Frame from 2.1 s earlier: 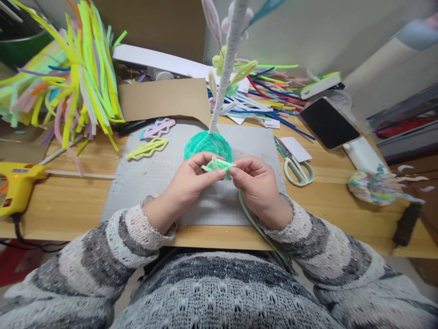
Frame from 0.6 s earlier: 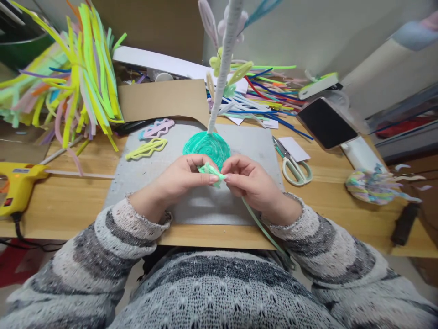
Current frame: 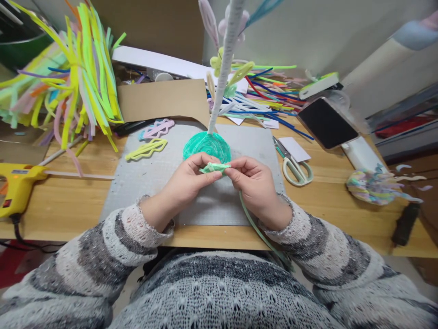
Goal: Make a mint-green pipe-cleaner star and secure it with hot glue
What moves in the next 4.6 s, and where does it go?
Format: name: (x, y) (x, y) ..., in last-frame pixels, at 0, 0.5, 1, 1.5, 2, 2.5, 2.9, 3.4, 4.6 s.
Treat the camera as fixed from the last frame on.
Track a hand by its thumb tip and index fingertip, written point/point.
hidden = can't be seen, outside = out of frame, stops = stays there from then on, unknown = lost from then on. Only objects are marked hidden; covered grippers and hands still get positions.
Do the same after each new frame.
mint-green pipe-cleaner star with long tail: (215, 168) (220, 170) (221, 175) (221, 177) (219, 170) (219, 165) (214, 165) (213, 173) (216, 169)
left hand: (225, 175)/(216, 170) (224, 171)/(214, 170) (222, 173)/(219, 172) (224, 174)/(222, 170) (224, 170)/(214, 170) (223, 167)/(214, 166) (225, 168)/(220, 166) (225, 181)/(220, 180) (222, 168)/(213, 164)

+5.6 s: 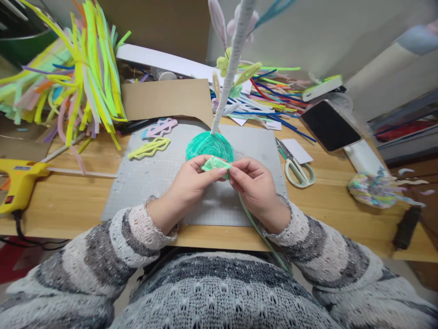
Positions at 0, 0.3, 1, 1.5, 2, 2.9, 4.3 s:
mint-green pipe-cleaner star with long tail: (216, 164) (214, 164) (216, 176) (218, 174) (216, 168) (215, 171) (219, 166)
left hand: (229, 170)/(225, 167) (228, 167)/(221, 165) (229, 185)/(221, 180) (228, 177)/(218, 172) (229, 174)/(215, 168) (230, 178)/(215, 173) (230, 171)/(224, 165)
right hand: (229, 168)/(231, 170) (226, 173)/(227, 176) (226, 177)/(230, 174) (229, 180)/(224, 177) (227, 173)/(229, 176) (227, 175)/(230, 182) (229, 171)/(231, 172)

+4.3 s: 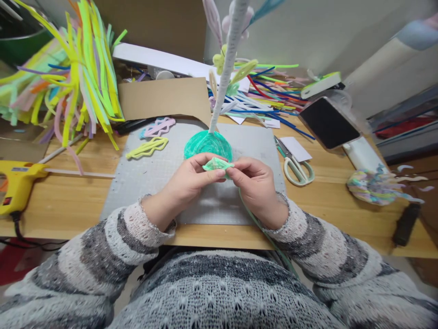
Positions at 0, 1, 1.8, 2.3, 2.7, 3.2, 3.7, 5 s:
mint-green pipe-cleaner star with long tail: (217, 165) (216, 178) (219, 169) (217, 165) (213, 165) (212, 169) (216, 171) (215, 164)
left hand: (227, 170)/(222, 164) (224, 182)/(218, 178) (225, 172)/(214, 166) (222, 165)/(208, 161) (227, 169)/(220, 164) (224, 175)/(219, 173) (226, 175)/(215, 171) (216, 158)/(211, 155)
right hand: (226, 170)/(228, 171) (222, 174)/(223, 172) (228, 162)/(228, 168) (224, 168)/(228, 167) (225, 168)/(228, 170) (228, 178)/(226, 182) (225, 174)/(229, 173) (223, 170)/(225, 165)

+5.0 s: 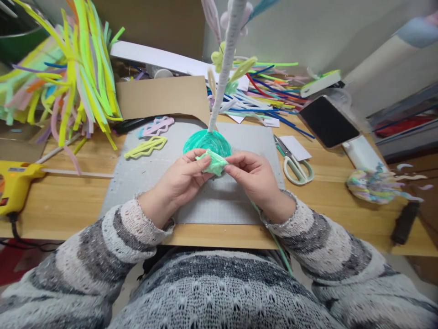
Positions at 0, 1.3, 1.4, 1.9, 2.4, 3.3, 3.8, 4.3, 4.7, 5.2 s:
mint-green pipe-cleaner star with long tail: (214, 164) (215, 174) (216, 170) (215, 165) (218, 169) (216, 165) (213, 164) (216, 165) (219, 167) (212, 164)
left hand: (215, 157)/(210, 155) (227, 179)/(222, 175) (226, 175)/(221, 170) (227, 172)/(218, 162) (228, 177)/(221, 169) (219, 159)/(210, 155) (227, 168)/(221, 163) (223, 163)/(218, 161) (220, 162)/(214, 161) (224, 165)/(219, 163)

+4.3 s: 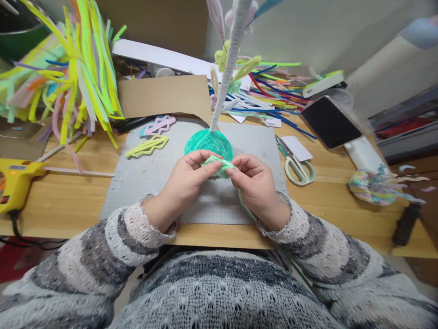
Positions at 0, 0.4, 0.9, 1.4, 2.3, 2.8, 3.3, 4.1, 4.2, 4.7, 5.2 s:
left hand: (225, 163)/(220, 160) (223, 162)/(215, 161) (226, 165)/(221, 163) (224, 172)/(223, 172) (228, 170)/(222, 164) (227, 170)/(217, 167) (223, 162)/(213, 160) (229, 169)/(222, 165) (227, 167)/(221, 163) (226, 175)/(225, 172) (228, 173)/(221, 169)
right hand: (225, 170)/(229, 169) (226, 168)/(229, 167) (225, 167)/(227, 169) (226, 178)/(223, 184) (227, 167)/(230, 166) (228, 165)/(229, 166) (227, 167)/(229, 162) (226, 169)/(231, 171) (227, 168)/(231, 171) (229, 176)/(226, 181) (226, 173)/(227, 170)

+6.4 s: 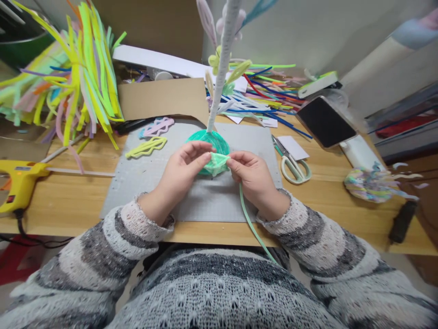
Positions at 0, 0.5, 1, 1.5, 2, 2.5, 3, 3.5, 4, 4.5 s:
mint-green pipe-cleaner star with long tail: (216, 164) (221, 155) (223, 158) (217, 165) (217, 160) (214, 161) (212, 159) (214, 168) (214, 160) (221, 162)
left hand: (212, 155)/(208, 148) (180, 290)/(218, 241) (221, 180)/(223, 150) (222, 168)/(215, 166) (221, 158)/(213, 156) (225, 163)/(220, 160) (222, 160)/(217, 158) (222, 173)/(222, 173) (224, 164)/(217, 161) (223, 160)/(217, 157)
right hand: (225, 159)/(226, 159) (231, 151)/(232, 152) (228, 157)/(229, 157) (225, 162)/(225, 164) (226, 162)/(228, 161) (226, 162)/(227, 164) (224, 167)/(222, 167) (226, 170)/(224, 174) (222, 166)/(222, 164) (226, 161)/(227, 161)

